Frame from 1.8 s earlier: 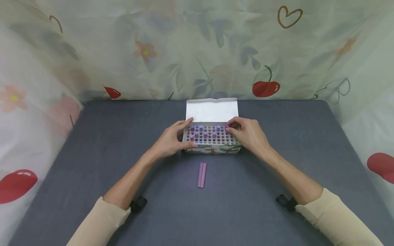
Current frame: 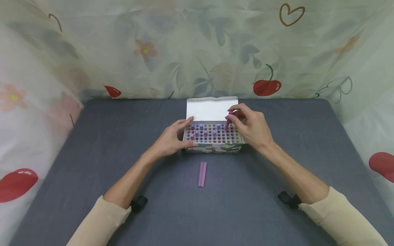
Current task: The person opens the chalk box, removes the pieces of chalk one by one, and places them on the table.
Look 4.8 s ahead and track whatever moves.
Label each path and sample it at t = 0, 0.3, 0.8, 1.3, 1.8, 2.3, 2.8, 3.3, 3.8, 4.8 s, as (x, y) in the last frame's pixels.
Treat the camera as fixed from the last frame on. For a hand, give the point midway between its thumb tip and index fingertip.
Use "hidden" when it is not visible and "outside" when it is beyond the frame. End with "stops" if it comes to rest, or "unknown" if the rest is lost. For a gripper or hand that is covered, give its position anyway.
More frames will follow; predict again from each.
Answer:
magenta chalk stick: (228, 121) (228, 125) (225, 138) (218, 152) (215, 162) (211, 172) (210, 175) stops
right hand: (227, 116) (227, 119) (226, 128) (219, 141) (214, 150) (210, 158) (210, 161) (210, 162) (210, 162) (212, 156)

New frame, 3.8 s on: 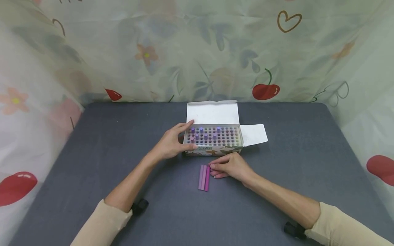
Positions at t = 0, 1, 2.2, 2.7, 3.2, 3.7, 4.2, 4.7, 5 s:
right hand: (210, 164) (212, 159) (223, 130) (219, 129) (218, 131) (218, 131) (218, 129) (218, 126) (220, 123)

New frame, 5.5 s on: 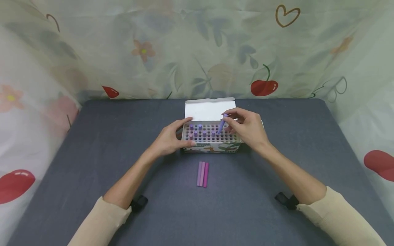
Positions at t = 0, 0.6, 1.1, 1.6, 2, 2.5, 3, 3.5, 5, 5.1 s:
periwinkle blue chalk stick: (222, 125) (222, 134) (218, 152) (215, 162) (215, 170) (214, 175) (210, 175) stops
right hand: (222, 118) (223, 125) (218, 141) (215, 149) (212, 156) (214, 160) (213, 162) (212, 161) (217, 135) (217, 134)

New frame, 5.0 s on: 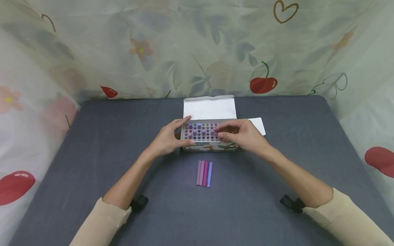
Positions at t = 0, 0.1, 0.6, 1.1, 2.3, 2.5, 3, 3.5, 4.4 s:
right hand: (216, 134) (216, 132) (216, 127) (213, 130) (211, 132) (212, 132) (211, 130) (212, 126) (214, 122)

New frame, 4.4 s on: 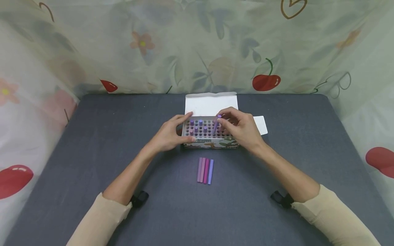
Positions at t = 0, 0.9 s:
lavender chalk stick: (217, 125) (221, 144)
right hand: (217, 120) (220, 132)

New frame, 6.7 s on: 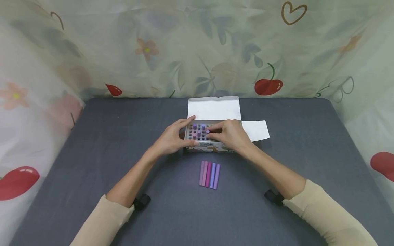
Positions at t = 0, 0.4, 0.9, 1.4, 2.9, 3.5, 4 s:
muted purple chalk stick: (207, 133) (208, 131) (210, 130) (212, 126) (223, 155) (224, 167) (223, 175)
right hand: (206, 133) (206, 130) (209, 127) (213, 122) (222, 143) (223, 154) (223, 162)

